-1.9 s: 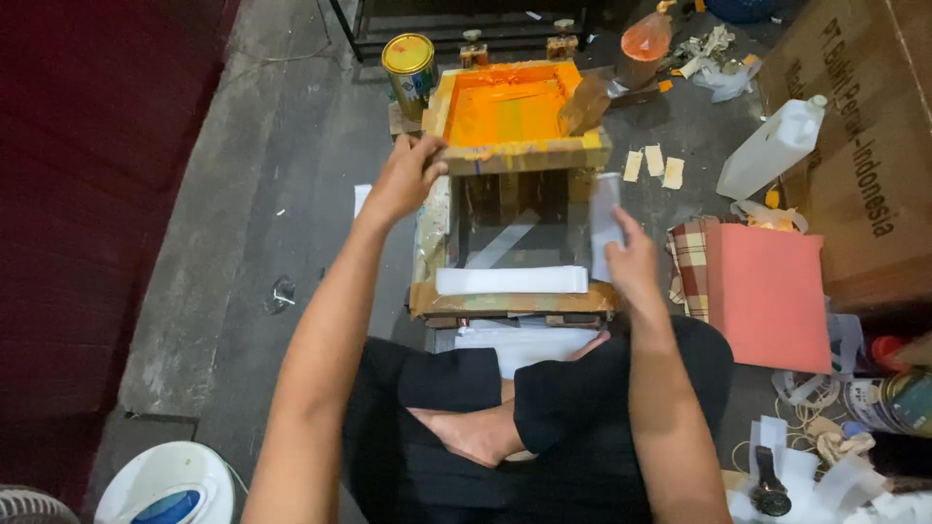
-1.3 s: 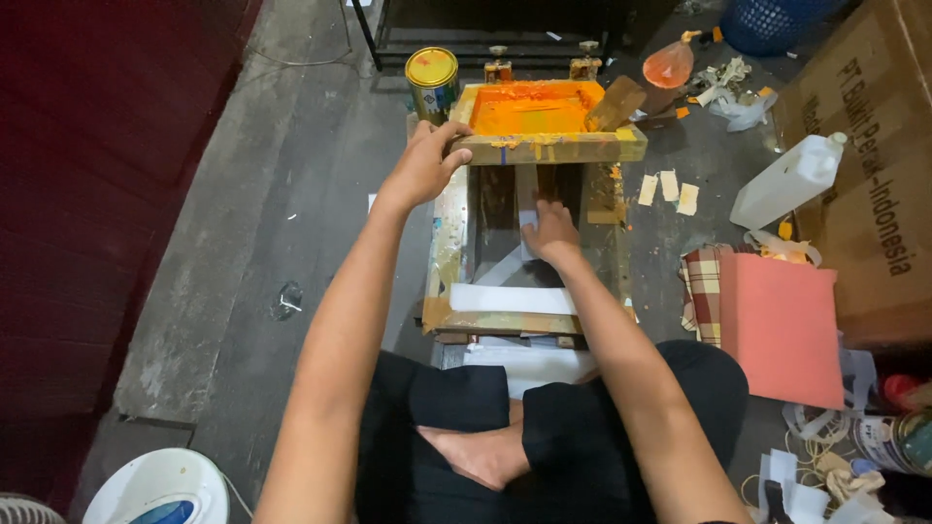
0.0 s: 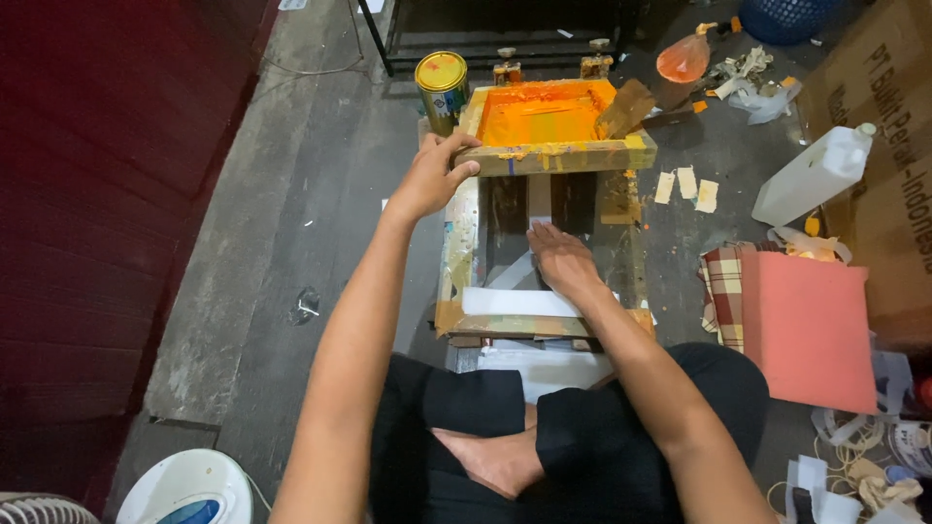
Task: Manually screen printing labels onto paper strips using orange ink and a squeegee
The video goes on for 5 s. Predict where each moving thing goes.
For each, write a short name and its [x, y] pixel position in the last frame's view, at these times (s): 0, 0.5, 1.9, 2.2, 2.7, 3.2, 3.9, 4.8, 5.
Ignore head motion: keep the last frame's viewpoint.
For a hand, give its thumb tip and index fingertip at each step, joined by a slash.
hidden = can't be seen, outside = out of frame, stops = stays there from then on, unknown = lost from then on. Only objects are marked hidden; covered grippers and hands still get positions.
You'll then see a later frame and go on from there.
orange-inked wooden screen frame: [550, 121] [547, 128] [536, 176] stops
wooden squeegee: [625, 111] [625, 111] [573, 190] [546, 157] [537, 162] [540, 214] [544, 235] [538, 181] [538, 201]
left hand: [476, 166]/[479, 145] [478, 180]/[478, 157] [489, 274]/[482, 239] [489, 275]/[481, 240] [476, 263]/[480, 235] [480, 253]/[477, 229] [480, 255]/[476, 230] stops
right hand: [540, 256]/[529, 232] [535, 266]/[531, 244] [587, 200]/[595, 196] [557, 170]/[561, 158] [548, 174]/[539, 168] [555, 228]/[544, 211] [555, 247]/[545, 237] [543, 189]/[543, 189] [545, 210]/[540, 203]

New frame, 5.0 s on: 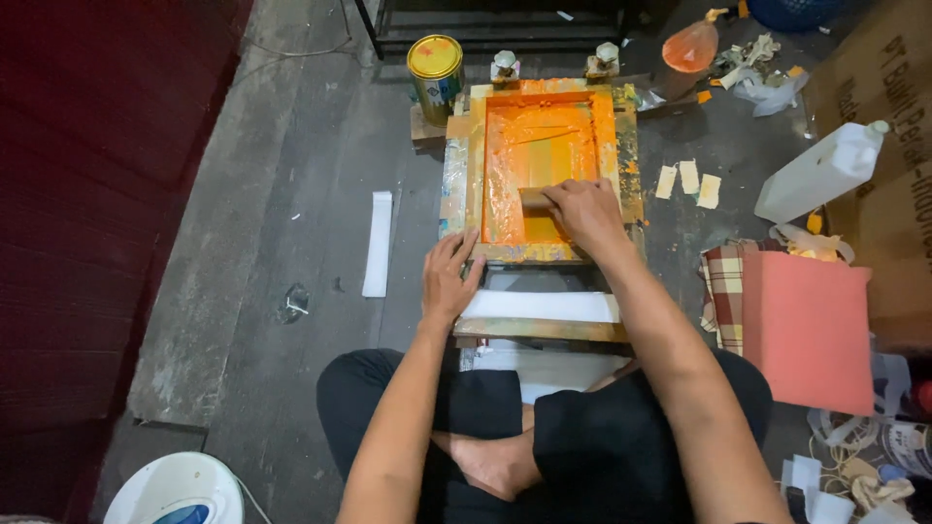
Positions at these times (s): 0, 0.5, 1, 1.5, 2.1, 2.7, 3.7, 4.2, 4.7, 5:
wooden squeegee: [545, 199] [544, 236] [544, 239] [541, 153] [545, 192] [548, 235] [540, 170] [544, 166] [545, 218] [546, 236]
right hand: [550, 205]/[544, 197] [559, 244]/[553, 241] [556, 247]/[550, 235] [548, 162]/[546, 156] [547, 198]/[549, 200] [555, 244]/[555, 244] [544, 178]/[540, 168] [542, 172]/[542, 170] [549, 225]/[547, 221] [555, 243]/[553, 242]

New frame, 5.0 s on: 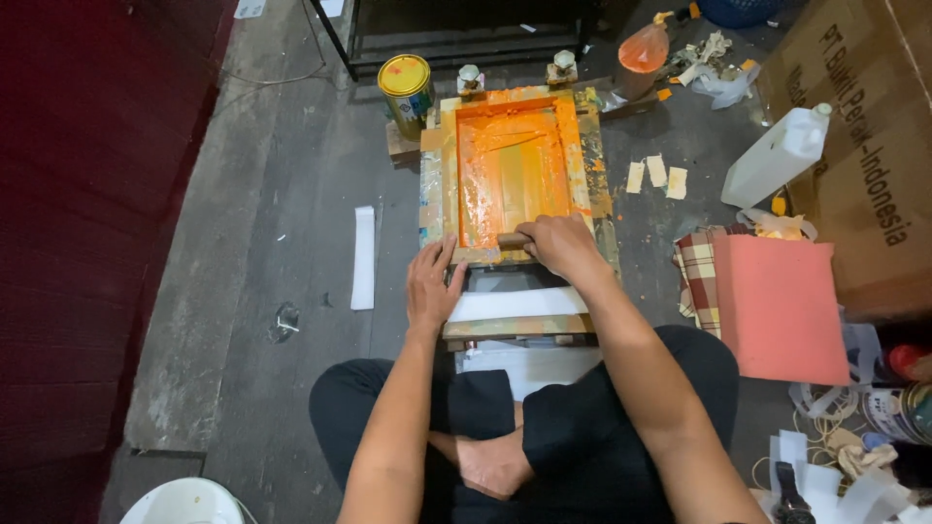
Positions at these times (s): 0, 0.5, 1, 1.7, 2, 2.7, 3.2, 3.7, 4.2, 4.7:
wooden squeegee: [523, 240] [524, 240] [513, 160] [518, 199] [521, 224] [522, 241] [507, 159] [514, 197] [523, 240] [522, 243]
right hand: [532, 246]/[530, 246] [529, 245]/[531, 247] [516, 164]/[508, 156] [520, 202]/[514, 199] [522, 229]/[519, 224] [529, 245]/[529, 247] [507, 161]/[510, 163] [513, 197]/[513, 198] [528, 246]/[522, 238] [530, 247]/[522, 240]

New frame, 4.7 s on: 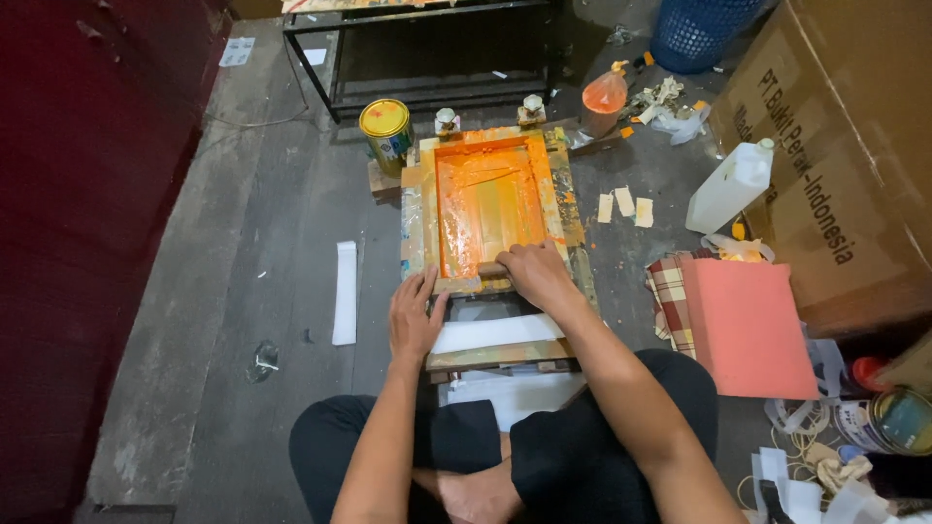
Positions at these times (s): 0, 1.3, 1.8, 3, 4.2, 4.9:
wooden squeegee: [502, 269] [495, 231] [499, 268] [488, 188] [498, 268] [500, 271]
right hand: [510, 273]/[502, 267] [502, 235]/[494, 230] [511, 270]/[511, 277] [493, 187]/[487, 188] [507, 273]/[509, 275] [504, 276]/[498, 274]

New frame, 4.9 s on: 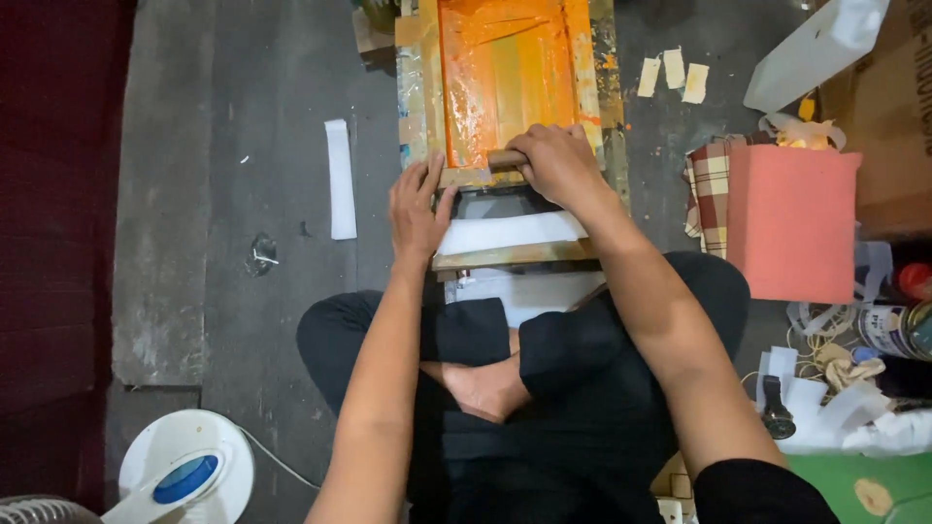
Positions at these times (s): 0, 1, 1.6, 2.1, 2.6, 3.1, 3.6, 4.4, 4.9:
wooden squeegee: [517, 157] [515, 105] [517, 158] [522, 143] [508, 42] [511, 77] [514, 136] [528, 115] [582, 88]
right hand: [523, 163]/[515, 161] [524, 109]/[512, 95] [529, 165]/[522, 165] [532, 147]/[520, 144] [514, 36]/[504, 26] [513, 78]/[507, 72] [522, 143]/[513, 131] [539, 122]/[527, 113] [587, 93]/[601, 73]

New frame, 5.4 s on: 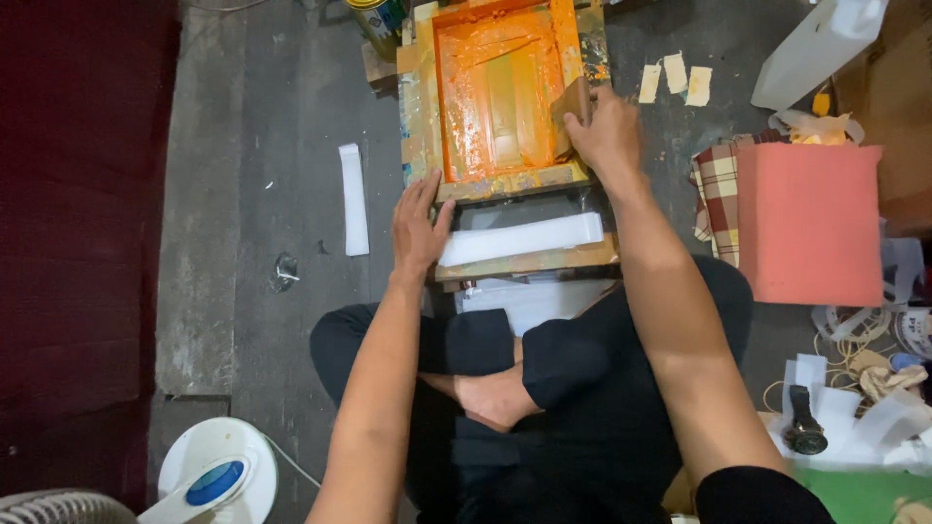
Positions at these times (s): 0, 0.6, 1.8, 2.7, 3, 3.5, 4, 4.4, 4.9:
orange-inked wooden screen frame: [502, 93] [502, 93] [490, 92] [481, 56] [484, 41] [478, 15] [482, 28] [485, 67] [492, 79]
wooden squeegee: [572, 114] [504, 27] stops
white paper strip: hidden hidden hidden [452, 139] [452, 139] [451, 128] [388, 192] [402, 254] [415, 231]
left hand: [450, 205]/[437, 169] [437, 190]/[430, 161] [449, 204]/[451, 183] [421, 140]/[424, 113] [413, 100]/[412, 71] [402, 68]/[398, 36] [417, 102]/[416, 76] [446, 173]/[441, 152] [451, 191]/[448, 170]
right hand: [573, 119]/[593, 97] [595, 172]/[633, 136] [539, 179]/[537, 172] [500, 188]/[501, 159] [498, 184]/[494, 160] [504, 190]/[502, 182] [500, 201]/[496, 199] [514, 222]/[508, 229] [514, 217]/[503, 219]

